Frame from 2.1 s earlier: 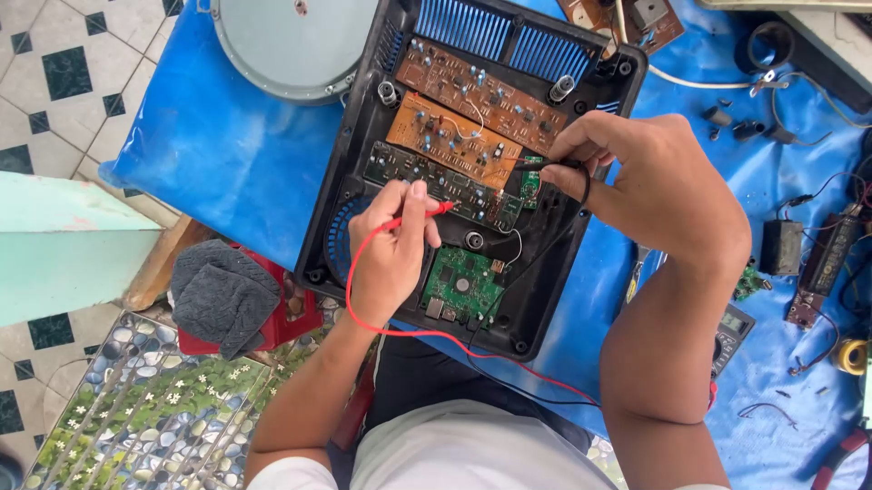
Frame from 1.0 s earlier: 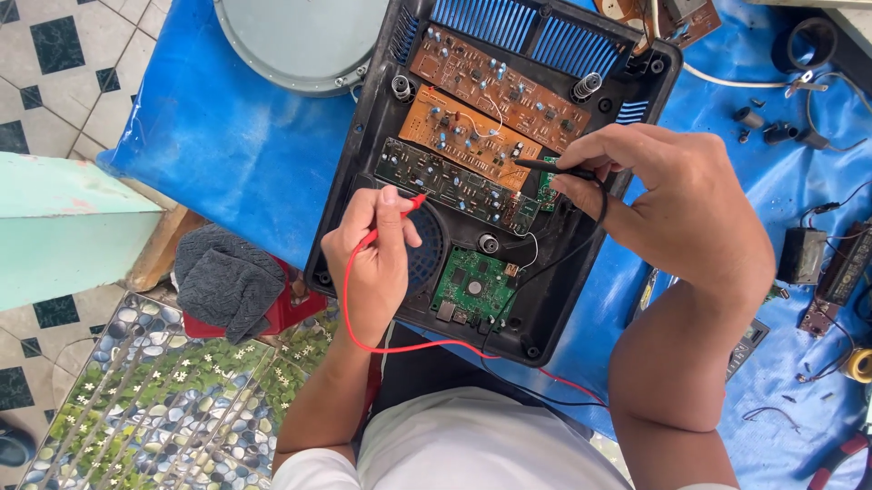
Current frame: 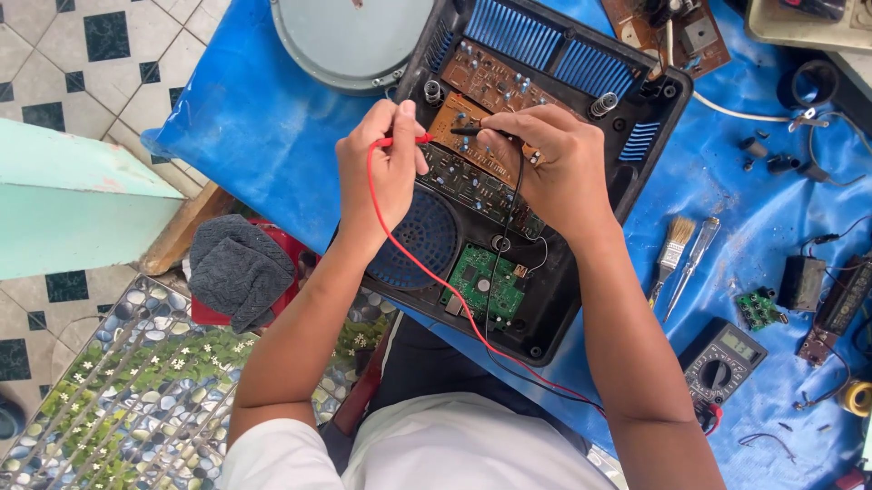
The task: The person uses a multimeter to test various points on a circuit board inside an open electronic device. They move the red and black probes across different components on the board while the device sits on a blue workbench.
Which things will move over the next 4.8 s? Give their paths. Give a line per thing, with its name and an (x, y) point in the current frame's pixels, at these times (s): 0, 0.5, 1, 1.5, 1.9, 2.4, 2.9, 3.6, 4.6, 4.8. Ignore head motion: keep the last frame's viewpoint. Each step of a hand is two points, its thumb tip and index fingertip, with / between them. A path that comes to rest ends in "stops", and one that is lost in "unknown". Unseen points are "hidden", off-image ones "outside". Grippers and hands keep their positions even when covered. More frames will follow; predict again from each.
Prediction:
red multimeter probe: (406, 140) (413, 130) (424, 126) (420, 130) (420, 129) (420, 132) (427, 136) (427, 138) (422, 147) (424, 147)
left hand: (406, 103)/(421, 140) (415, 97)/(421, 131) (434, 94)/(434, 127) (430, 98)/(428, 133) (428, 96)/(428, 131) (429, 100)/(430, 132) (435, 104)/(436, 138) (435, 106)/(436, 140) (433, 115)/(433, 151) (432, 116)/(432, 151)

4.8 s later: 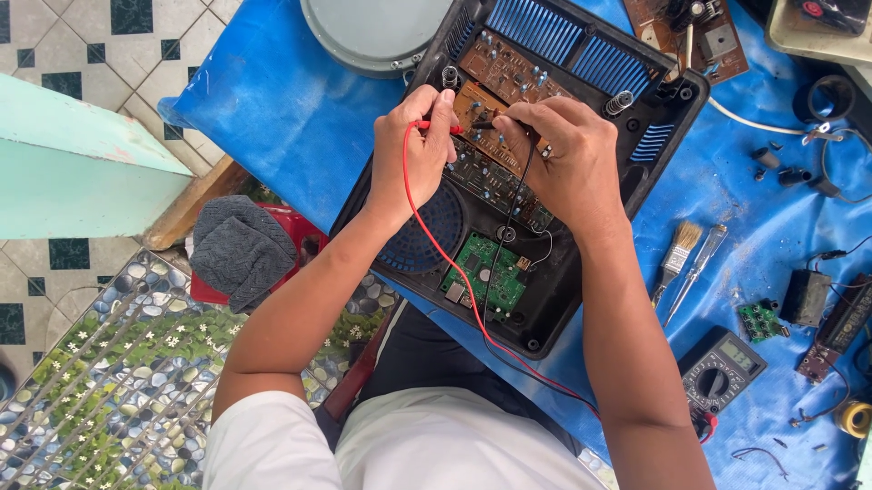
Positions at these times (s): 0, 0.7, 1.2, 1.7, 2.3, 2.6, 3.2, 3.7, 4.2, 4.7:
black multimeter probe: (500, 125) (500, 126) (496, 131) (493, 133) (482, 131) (477, 132) (465, 112) (455, 107) (486, 138) (490, 137)
right hand: (500, 117)/(505, 115) (500, 116)/(507, 113) (492, 118)/(502, 116) (483, 124)/(493, 124) (481, 120)/(482, 119) (473, 128)/(479, 121) (456, 103)/(465, 96) (444, 97)/(457, 97) (485, 129)/(491, 127) (491, 131)/(495, 128)

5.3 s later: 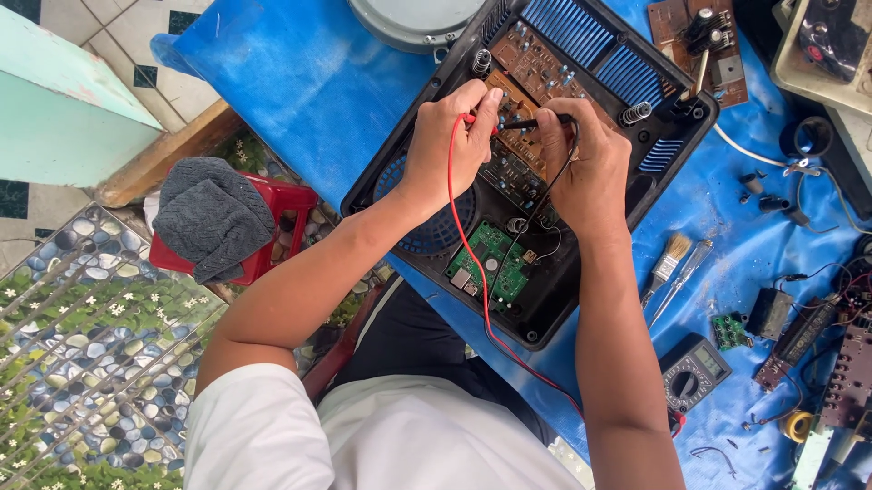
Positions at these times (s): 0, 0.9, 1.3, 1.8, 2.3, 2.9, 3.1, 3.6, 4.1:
left hand: (499, 94)/(491, 127) (501, 94)/(492, 127) (503, 94)/(494, 126) (505, 97)/(495, 130) (508, 99)/(498, 130) (509, 100)/(501, 131) stops
right hand: (539, 117)/(544, 113) (543, 115)/(546, 116) (547, 113)/(548, 113) (546, 114)/(548, 115) (551, 111)/(552, 117) stops

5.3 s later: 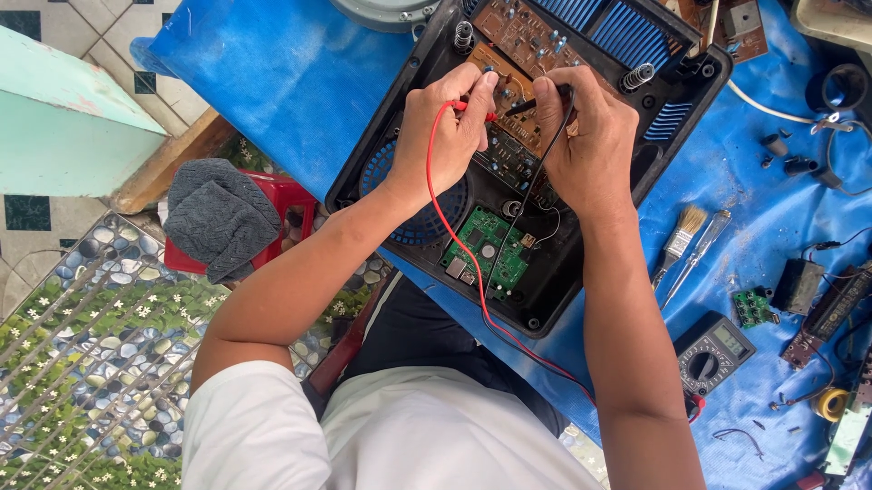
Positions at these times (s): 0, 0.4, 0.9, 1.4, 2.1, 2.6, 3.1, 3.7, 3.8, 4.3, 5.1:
red multimeter probe: (473, 110) (474, 111) (476, 112) (479, 115) (479, 120) (483, 124) stops
left hand: (495, 78)/(489, 114) (496, 80)/(491, 115) (498, 82)/(492, 118) (500, 84)/(493, 120) (501, 90)/(491, 125) (507, 94)/(496, 129) (509, 97)/(495, 130) (508, 97)/(489, 132) (510, 93)/(501, 132) (508, 95)/(500, 132) (511, 102)/(497, 135)
right hand: (539, 83)/(541, 88) (543, 82)/(548, 91) (546, 81)/(546, 88) (544, 82)/(548, 92) (544, 86)/(545, 95) (538, 88)/(544, 95) (544, 88)/(549, 97) (538, 89)/(542, 99) (530, 89)/(534, 100) (526, 94)/(529, 102) (528, 96)/(540, 107)

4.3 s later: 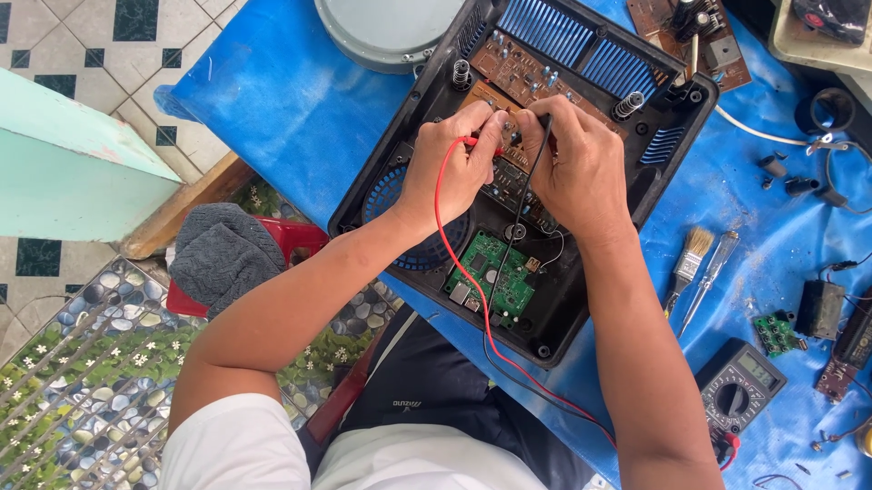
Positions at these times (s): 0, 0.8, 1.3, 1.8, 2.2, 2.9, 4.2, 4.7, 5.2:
left hand: (503, 113)/(498, 151) (506, 120)/(495, 154) (509, 120)/(496, 155) (510, 122)/(498, 156) (510, 123)/(499, 156) (506, 123)/(497, 154) (509, 125)/(497, 156) stops
right hand: (521, 113)/(524, 121) (522, 115)/(535, 126) stops

